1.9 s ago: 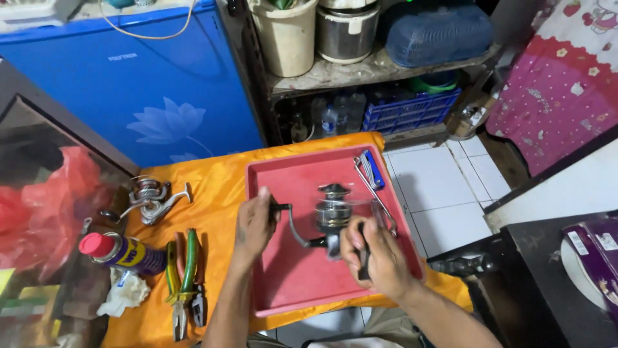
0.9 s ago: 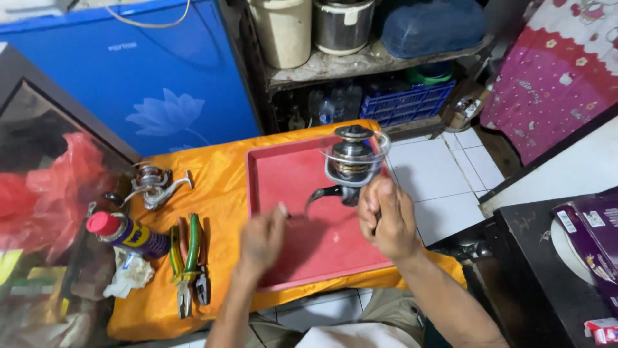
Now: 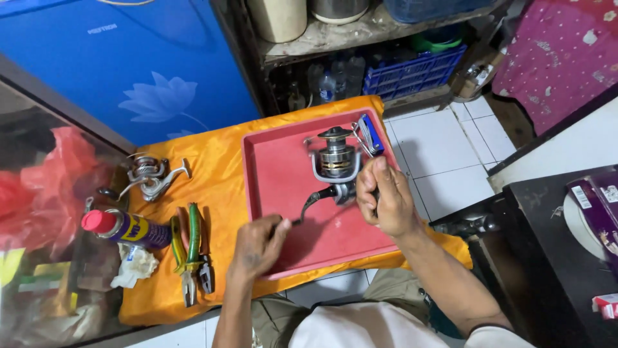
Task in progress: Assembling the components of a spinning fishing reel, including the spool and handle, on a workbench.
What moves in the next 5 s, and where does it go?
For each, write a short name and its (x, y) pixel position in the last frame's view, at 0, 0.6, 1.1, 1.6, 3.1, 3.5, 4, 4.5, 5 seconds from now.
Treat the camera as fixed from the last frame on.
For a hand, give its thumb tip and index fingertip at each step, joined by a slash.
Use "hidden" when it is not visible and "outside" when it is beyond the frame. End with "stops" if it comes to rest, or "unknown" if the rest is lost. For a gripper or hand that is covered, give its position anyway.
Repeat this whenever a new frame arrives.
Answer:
black and silver spinning reel: (337, 164) (333, 165) (322, 179) (345, 167) (341, 188) (339, 216) (338, 203) (332, 194) (333, 183)
left hand: (289, 222)/(282, 237) (287, 214)/(282, 235) (278, 208)/(275, 223) (294, 233)/(291, 251) (279, 241)/(281, 254) (291, 267)/(286, 256) (269, 202)/(263, 223) (269, 209)/(268, 222) (290, 203)/(280, 208)
right hand: (383, 160)/(367, 188) (361, 186)/(356, 213) (354, 205)/(349, 237) (373, 202)/(362, 230) (366, 224)/(359, 233) (370, 207)/(358, 215) (378, 229)/(372, 255) (373, 244)/(370, 256) (354, 219)/(355, 242)

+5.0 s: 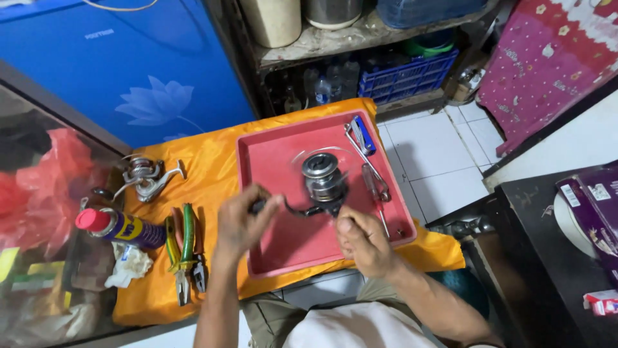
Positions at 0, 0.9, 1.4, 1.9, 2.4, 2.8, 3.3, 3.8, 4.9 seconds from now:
black and silver spinning reel: (324, 184) (341, 176) (340, 181) (339, 182) (343, 185) (403, 163) (457, 165) (443, 169) (369, 176)
silver ring wrench: (366, 160) (366, 160) (366, 160) (366, 160) (366, 160) (366, 160) (374, 147) (364, 171) (226, 217)
screwdriver with clear red handle: (376, 196) (376, 196) (376, 196) (376, 196) (376, 196) (376, 196) (376, 196) (360, 203) (217, 239)
left hand: (283, 203)/(273, 208) (299, 201)/(298, 204) (291, 185)/(291, 179) (290, 190)/(292, 187) (290, 189)/(297, 211) (312, 168)/(323, 175) (362, 201)/(380, 169) (364, 226)/(376, 216) (238, 253)/(236, 250)
right hand: (344, 218)/(346, 242) (364, 218)/(355, 243) (356, 230)/(352, 254) (348, 225)/(343, 248) (351, 225)/(346, 246) (421, 213)/(403, 234) (465, 218)/(443, 238) (454, 218)/(434, 237) (391, 217)/(379, 239)

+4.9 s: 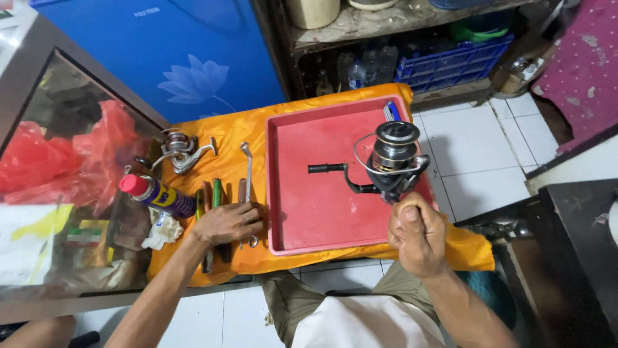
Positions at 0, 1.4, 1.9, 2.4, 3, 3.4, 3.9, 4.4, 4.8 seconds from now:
black and silver spinning reel: (394, 160) (378, 164) (380, 163) (386, 161) (372, 171) (370, 172) (410, 178) (482, 170) (472, 171)
blue folding knife: (392, 112) (392, 112) (392, 112) (392, 112) (392, 112) (392, 112) (392, 112) (394, 129) (385, 136)
left hand: (259, 229)/(257, 225) (261, 212)/(254, 195) (273, 223)/(261, 191) (347, 198)/(333, 164) (314, 173)/(299, 175) (324, 208)/(313, 211) (328, 149)/(343, 170) (391, 151)/(397, 117) (379, 139)/(379, 124)
right hand: (413, 205)/(398, 226) (385, 206)/(383, 222) (389, 206)/(382, 224) (397, 210)/(388, 233) (386, 232)/(387, 252) (395, 222)/(389, 240) (419, 232)/(415, 246) (490, 234)/(468, 245) (480, 230)/(461, 242)

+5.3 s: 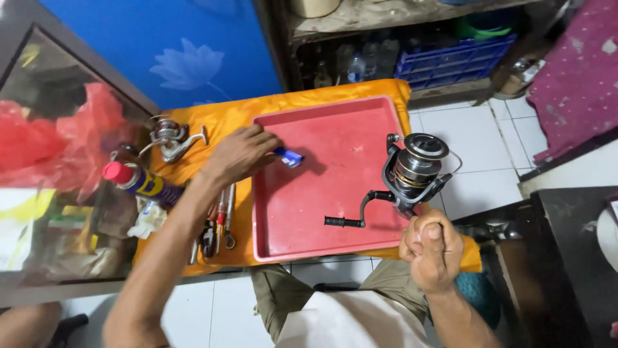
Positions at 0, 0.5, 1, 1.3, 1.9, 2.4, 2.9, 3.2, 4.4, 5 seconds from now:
black and silver spinning reel: (415, 172) (385, 173) (368, 168) (366, 162) (381, 163) (387, 161) (379, 171) (364, 176) (349, 166) (347, 167)
pink plastic tray: (330, 178) (330, 178) (330, 178) (330, 178) (330, 178) (327, 185) (332, 184) (339, 189) stops
blue folding knife: (287, 156) (239, 203) stops
left hand: (279, 162)/(281, 146) (215, 213)/(244, 205) (274, 248)/(267, 231) (330, 233)/(313, 223) (325, 188)/(319, 194) (311, 183)/(292, 176) (279, 174)/(268, 153) (278, 175)/(271, 151) (313, 213)/(318, 215) (296, 181)/(295, 198)
right hand: (434, 228)/(420, 242) (403, 226)/(395, 240) (385, 213)/(381, 231) (375, 213)/(367, 234) (404, 232)/(390, 242) (401, 229)/(392, 240) (392, 225)/(383, 238) (379, 225)/(371, 236) (371, 201)/(361, 224) (376, 209)/(369, 227)

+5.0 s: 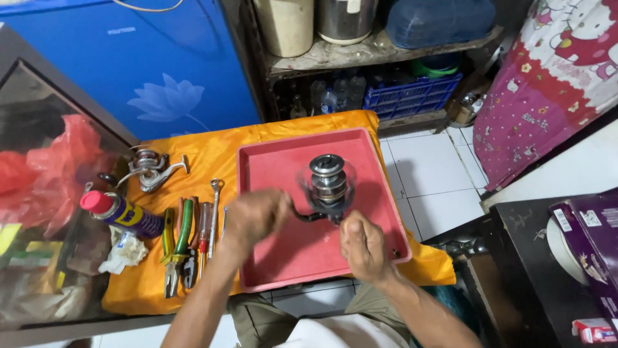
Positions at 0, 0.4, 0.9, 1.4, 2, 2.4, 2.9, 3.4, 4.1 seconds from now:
black and silver spinning reel: (328, 187) (332, 188) (349, 168) (337, 189) (354, 178) (346, 179) (346, 186) (326, 187) (353, 194)
left hand: (281, 202)/(280, 219) (280, 192)/(277, 205) (295, 204)/(286, 208) (291, 198)/(282, 205) (322, 240)/(304, 246) (315, 240)/(298, 249) (294, 206)/(287, 225) (274, 192)/(269, 223) (302, 223)/(298, 237)
right hand: (357, 223)/(352, 241) (363, 225)/(357, 241) (379, 220)/(367, 235) (359, 245)/(358, 256) (348, 235)/(365, 251) (348, 236)/(364, 250) (354, 248)/(370, 259) (344, 241)/(350, 241) (379, 254)/(382, 254)

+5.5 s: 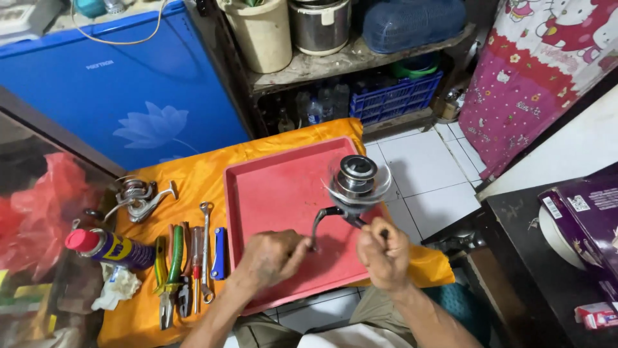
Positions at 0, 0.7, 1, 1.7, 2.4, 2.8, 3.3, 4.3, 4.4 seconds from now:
black and silver spinning reel: (355, 187) (319, 219) (322, 220) (323, 224) (332, 217) (355, 187) (308, 216) (305, 231) (304, 229)
left hand: (305, 237)/(299, 247) (312, 215)/(330, 185) (319, 222)/(331, 188) (336, 207)/(307, 199) (336, 224)/(308, 189) (242, 241)/(236, 210) (271, 219)/(313, 207) (289, 262)/(270, 219) (288, 259)/(271, 217)
right hand: (364, 236)/(381, 252) (335, 272)/(360, 277) (339, 274)/(363, 279) (335, 274)/(363, 279) (344, 268)/(370, 276) (358, 256)/(374, 265) (330, 321)/(311, 276) (324, 232)/(339, 224) (326, 228)/(339, 228)

